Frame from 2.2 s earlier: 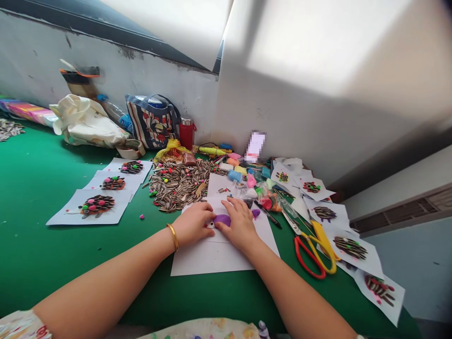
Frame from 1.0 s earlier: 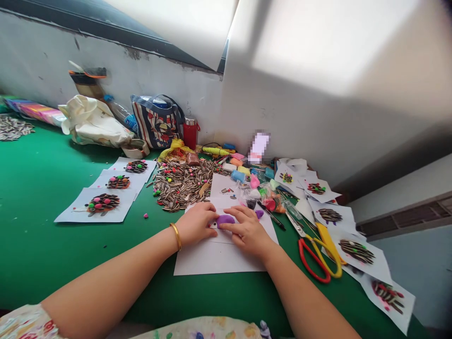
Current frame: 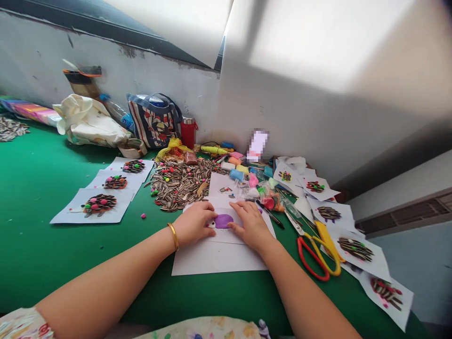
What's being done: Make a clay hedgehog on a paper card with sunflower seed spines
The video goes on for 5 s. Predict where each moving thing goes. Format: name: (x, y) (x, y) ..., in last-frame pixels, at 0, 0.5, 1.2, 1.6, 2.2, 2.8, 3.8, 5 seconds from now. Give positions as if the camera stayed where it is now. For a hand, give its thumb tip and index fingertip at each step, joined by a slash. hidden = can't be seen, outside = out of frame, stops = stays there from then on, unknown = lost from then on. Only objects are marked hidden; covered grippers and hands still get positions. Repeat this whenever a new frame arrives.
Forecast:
right hand: (229, 223)/(229, 204) (228, 223)/(231, 201) (233, 217)/(232, 203) (228, 224)/(221, 217) (229, 222)/(222, 213) (223, 227)/(217, 217) (221, 229)/(214, 222) (232, 221)/(223, 213)

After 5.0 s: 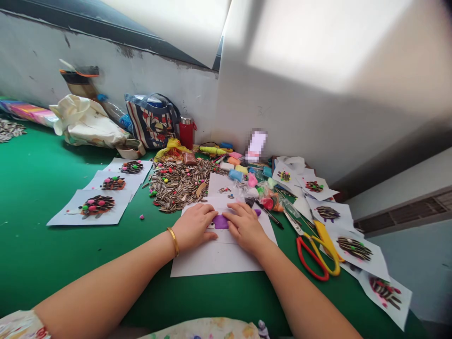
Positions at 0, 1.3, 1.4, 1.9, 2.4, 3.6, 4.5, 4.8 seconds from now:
left hand: (217, 237)/(220, 217) (216, 239)/(219, 217) (216, 239)/(219, 217) (215, 238)/(219, 217) (207, 237)/(215, 225) (223, 243)/(230, 218) (222, 235)/(227, 207) (220, 222)/(223, 204)
right hand: (231, 222)/(223, 214) (225, 232)/(215, 228) (225, 232)/(215, 230) (225, 232)/(215, 226) (232, 225)/(223, 217) (239, 222)/(229, 215) (266, 200)/(263, 197) (252, 201)/(247, 198)

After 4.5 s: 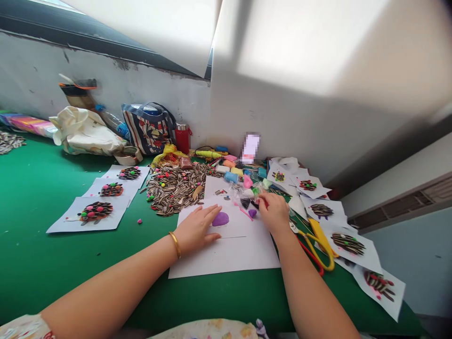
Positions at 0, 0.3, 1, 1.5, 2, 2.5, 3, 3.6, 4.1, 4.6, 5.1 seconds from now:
small plastic bag of dark clay: (238, 190) (238, 190) (234, 182) (221, 207) (223, 214) (223, 214) (224, 212) (223, 215) (218, 217) (223, 221) (220, 217)
left hand: (219, 236)/(223, 209) (217, 224)/(218, 206) (207, 207)/(209, 203) (209, 210)/(212, 205) (213, 214)/(212, 212) (210, 213)/(213, 212) (212, 213)/(212, 212) (214, 213)/(207, 212) (216, 213)/(214, 213) (215, 221)/(216, 222) (215, 217)/(215, 215)
right hand: (261, 200)/(258, 198) (247, 201)/(243, 199) (241, 183)/(239, 183) (227, 213)/(224, 208) (227, 219)/(223, 208) (226, 220)/(222, 211) (228, 218)/(224, 206) (222, 223)/(221, 211) (221, 220)/(214, 218) (214, 237)/(219, 221) (221, 223)/(220, 222)

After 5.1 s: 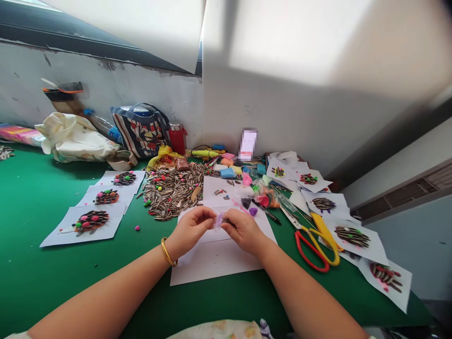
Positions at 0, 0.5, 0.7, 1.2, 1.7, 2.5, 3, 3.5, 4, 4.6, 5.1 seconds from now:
small plastic bag of dark clay: (220, 219) (222, 223) (226, 221) (220, 220) (221, 217) (222, 219) (222, 218) (223, 216) (222, 219) (236, 203) (232, 199)
left hand: (215, 220)/(215, 217) (216, 223)/(215, 222) (211, 219)/(215, 221) (216, 223)/(219, 222) (215, 222)/(217, 218) (214, 222)/(219, 219) (213, 222)/(217, 218) (211, 219)/(215, 220) (214, 222)/(220, 220) (212, 214)/(212, 208) (215, 214)/(213, 218)
right hand: (222, 225)/(221, 224) (216, 232)/(219, 222) (217, 231)/(221, 217) (221, 225)/(216, 220) (222, 222)/(218, 211) (223, 224)/(218, 216) (225, 222)/(220, 217) (226, 219)/(224, 218) (225, 220)/(224, 218) (236, 205)/(236, 201) (241, 204)/(232, 195)

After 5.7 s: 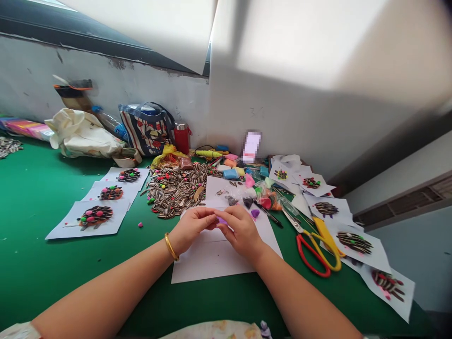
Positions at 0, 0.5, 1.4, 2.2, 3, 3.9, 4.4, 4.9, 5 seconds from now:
paper card with purple clay hedgehog: (218, 233) (218, 233) (218, 233) (224, 226) (216, 227) (214, 231) stops
small pinch of dark clay: (216, 218) (219, 222) (235, 209) (232, 207) (229, 212) stops
left hand: (219, 215)/(220, 214) (222, 220)/(222, 210) (208, 207)/(211, 205) (207, 217)/(216, 214) (203, 220)/(207, 220) (206, 220)/(219, 211) stops
right hand: (222, 224)/(214, 213) (220, 223)/(219, 223) (237, 210)/(234, 213) (237, 211)/(231, 207) (234, 214)/(227, 212) (240, 224)/(227, 212) (240, 223)/(227, 210) stops

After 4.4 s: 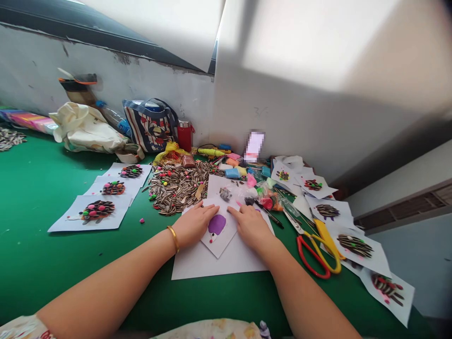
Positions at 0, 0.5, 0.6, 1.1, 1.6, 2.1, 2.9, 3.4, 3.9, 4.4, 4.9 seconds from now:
small pinch of dark clay: (227, 211) (227, 214) (228, 212) (226, 211) (228, 212) (223, 218) (224, 220) (222, 220) (231, 212) (229, 213) hidden
left hand: (207, 219)/(221, 210) (207, 219)/(221, 210) (208, 219)/(221, 210) (208, 219)/(221, 210) (211, 218)/(221, 210) (222, 217)/(221, 221) (223, 220)/(221, 221) (223, 216)/(222, 226) (216, 213)/(220, 214) (215, 221)/(224, 214) (215, 222)/(223, 213)
right hand: (241, 222)/(228, 209) (241, 221)/(227, 211) (242, 220)/(229, 209) (240, 223)/(228, 213) (231, 214)/(229, 214) (220, 224)/(223, 218) (222, 224)/(221, 217) (225, 223)/(219, 216) (232, 213)/(229, 212) (235, 213)/(229, 209) (238, 218)/(228, 210)

